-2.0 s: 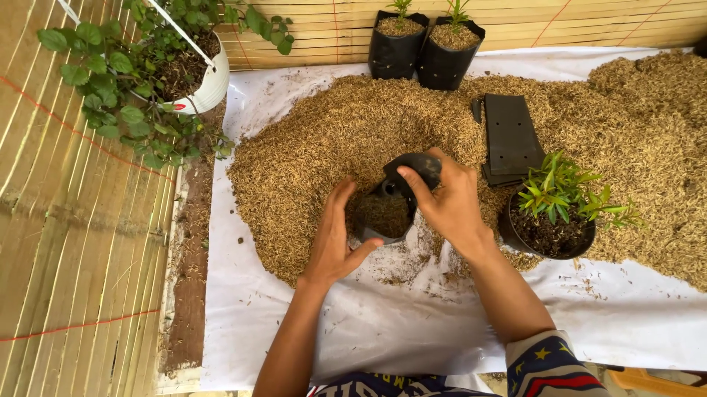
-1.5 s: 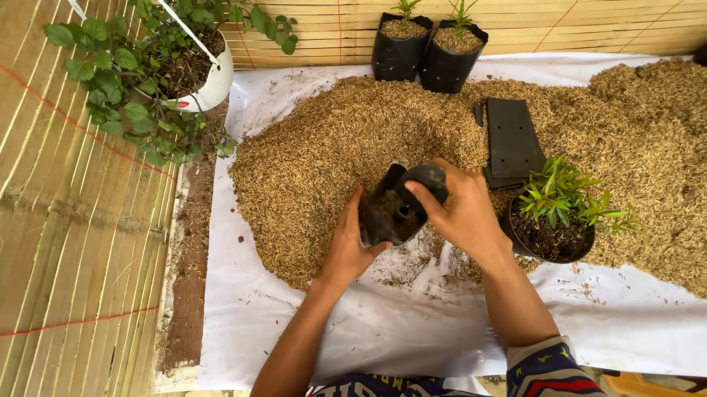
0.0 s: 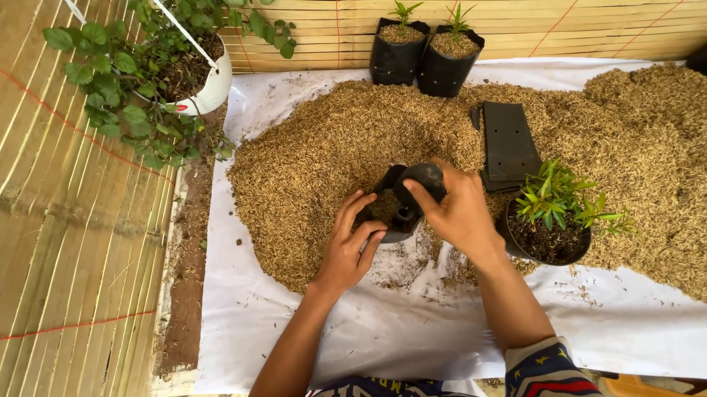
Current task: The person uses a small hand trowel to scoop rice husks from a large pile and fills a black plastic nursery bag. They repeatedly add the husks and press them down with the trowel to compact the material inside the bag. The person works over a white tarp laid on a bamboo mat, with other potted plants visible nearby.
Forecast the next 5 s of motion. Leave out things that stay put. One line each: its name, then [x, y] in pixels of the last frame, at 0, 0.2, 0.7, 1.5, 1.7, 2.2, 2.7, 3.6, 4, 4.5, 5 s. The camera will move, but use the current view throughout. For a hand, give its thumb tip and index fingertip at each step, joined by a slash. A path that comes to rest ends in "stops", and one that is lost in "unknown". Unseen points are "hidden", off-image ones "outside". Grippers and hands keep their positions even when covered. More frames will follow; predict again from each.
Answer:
black hand trowel: [419, 186] [402, 187] [433, 171] [394, 176] [458, 135] [445, 189] [403, 168] [431, 173] [436, 140] [438, 173] [418, 174]
right hand: [409, 184]/[407, 181] [395, 181]/[398, 176] [425, 163]/[425, 157] [394, 194]/[383, 184] [434, 157]/[438, 141] [474, 209]/[476, 196] [419, 191]/[407, 168] [475, 186]/[464, 165] [402, 193]/[393, 177] [423, 198]/[412, 190] [414, 193]/[413, 195]

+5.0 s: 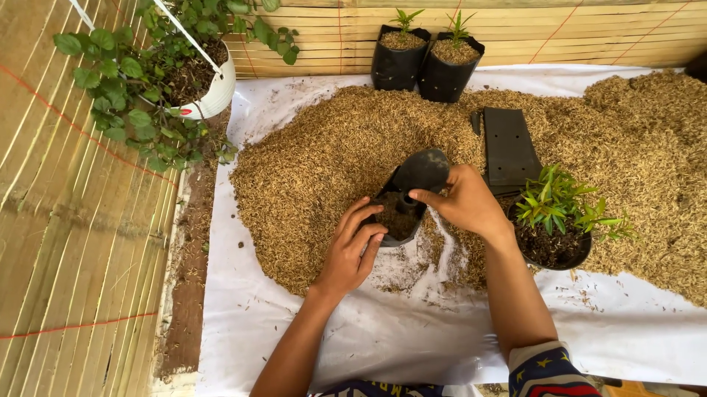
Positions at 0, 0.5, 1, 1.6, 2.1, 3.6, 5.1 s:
black hand trowel: [420, 176] [410, 182] [417, 171] [424, 169] [415, 179] [432, 165] [471, 136]
open black plastic nursery bag: [395, 215] [396, 217] [396, 216] [396, 214] [395, 216] [396, 212] [389, 193]
left hand: [380, 232]/[387, 231] [380, 231]/[387, 230] [382, 233]/[387, 232] [382, 234]/[386, 231] [381, 233]/[385, 224] [375, 228]/[382, 226] [429, 198]/[432, 185]
right hand: [416, 195]/[414, 197] [402, 191]/[404, 192] [405, 179]/[426, 200] [413, 179]/[413, 183] [410, 189]/[409, 192] [425, 175]/[423, 181] [434, 179]/[417, 160]

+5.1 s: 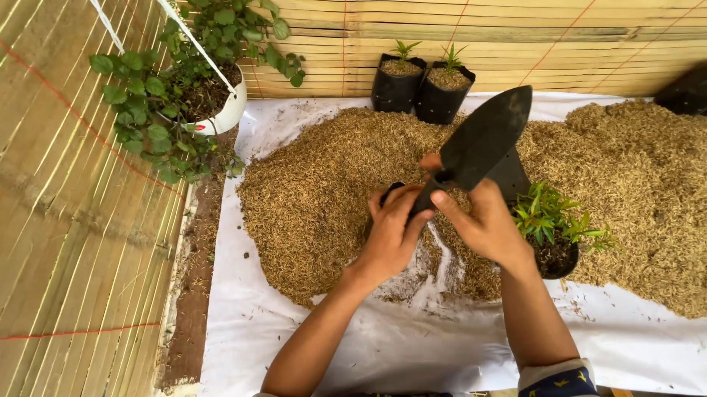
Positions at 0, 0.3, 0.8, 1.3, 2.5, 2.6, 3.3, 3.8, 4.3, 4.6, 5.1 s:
black hand trowel: [471, 152] [484, 180] [455, 229] [429, 241] [426, 194] [433, 191] [428, 137] [414, 189] [430, 179] [416, 179] [418, 176]
open black plastic nursery bag: [391, 205] [403, 217] [400, 225] [399, 274] [387, 226] [387, 218] [389, 212] [385, 217] [391, 211] stops
left hand: [429, 210]/[432, 199] [428, 242]/[411, 210] [405, 265]/[380, 205] [391, 311]/[376, 245] [379, 263]/[358, 217] [376, 255]/[357, 207] [379, 254]/[352, 204] [397, 241]/[368, 194] [370, 227]/[378, 224] [399, 246]/[375, 209] [383, 234]/[377, 212]
right hand: [436, 191]/[421, 174] [466, 209]/[463, 199] [469, 251]/[479, 242] [454, 255]/[453, 255] [445, 207]/[443, 194] [454, 202]/[451, 188] [443, 183]/[428, 165] [394, 197]/[388, 186] [425, 185]/[425, 189] [413, 187]/[405, 188] [414, 180]/[407, 180]

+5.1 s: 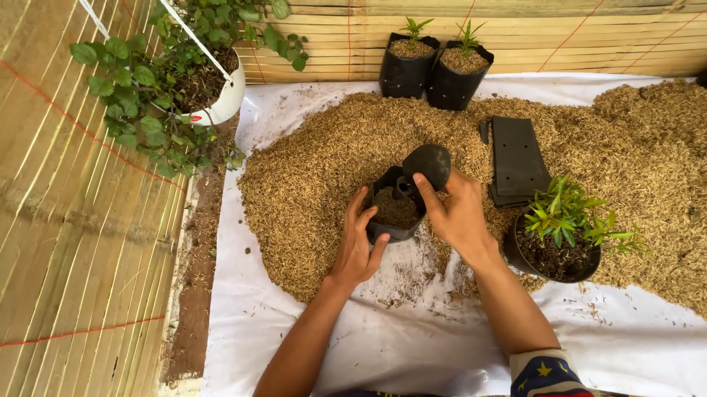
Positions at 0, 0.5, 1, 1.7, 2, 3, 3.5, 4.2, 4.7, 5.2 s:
black hand trowel: [423, 170] [411, 169] [424, 175] [397, 180] [404, 172] [417, 178] [422, 170] [417, 180] [429, 172] [413, 168]
left hand: [387, 230]/[380, 207] [375, 224]/[382, 219] [376, 224]/[383, 222] [378, 235]/[362, 188] [383, 232]/[362, 190] [380, 224]/[385, 222] [377, 224]/[384, 222] [375, 222]/[382, 223] [410, 244]/[366, 193] [403, 245]/[367, 191]
right hand: [419, 175]/[412, 174] [404, 176]/[396, 170] [424, 184]/[419, 193] [397, 186]/[389, 187] [397, 180]/[390, 176] [408, 188]/[406, 194] [416, 179]/[412, 186] [414, 192]/[406, 196] [426, 180]/[424, 190] [407, 176]/[401, 174]

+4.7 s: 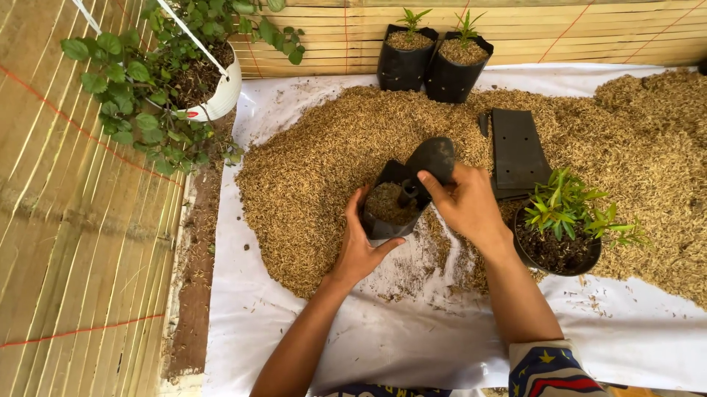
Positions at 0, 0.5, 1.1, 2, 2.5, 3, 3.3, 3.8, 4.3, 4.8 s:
black hand trowel: [428, 167] [411, 163] [423, 172] [397, 174] [428, 161] [418, 166] [419, 162] [404, 167] [426, 163] [397, 174]
left hand: [409, 239]/[365, 188] [402, 240]/[365, 186] [400, 236]/[375, 192] [374, 222]/[382, 211] stops
right hand: [425, 175]/[422, 184] [405, 170]/[399, 169] [424, 178]/[414, 186] [392, 182]/[381, 177] [424, 169]/[416, 177] [415, 176]/[413, 188] [408, 167]/[403, 175] [403, 175]/[396, 177] [421, 173]/[414, 179] [390, 183]/[383, 187]

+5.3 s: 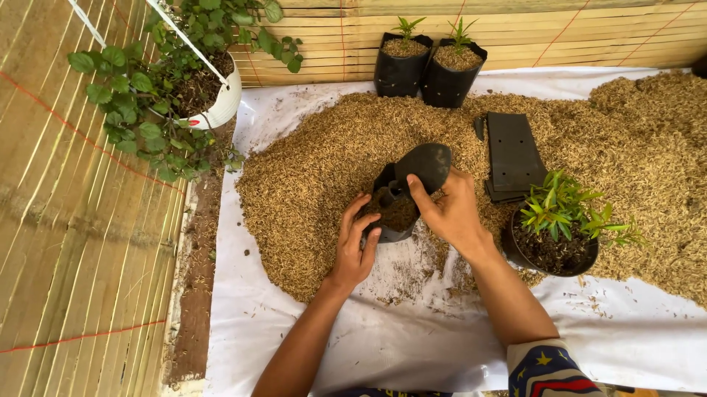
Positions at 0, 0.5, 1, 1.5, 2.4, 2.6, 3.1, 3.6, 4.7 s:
black hand trowel: [420, 171] [428, 152] [448, 200] [425, 181] [436, 125] [419, 164] [421, 169] [402, 171] [398, 173]
right hand: [406, 174]/[402, 184] [408, 171]/[408, 167] [481, 222]/[465, 201] [448, 204]/[433, 182] [426, 175]/[423, 156] [390, 201]/[391, 180] [413, 179]/[414, 183] [402, 177]/[394, 176] [402, 182]/[393, 183]

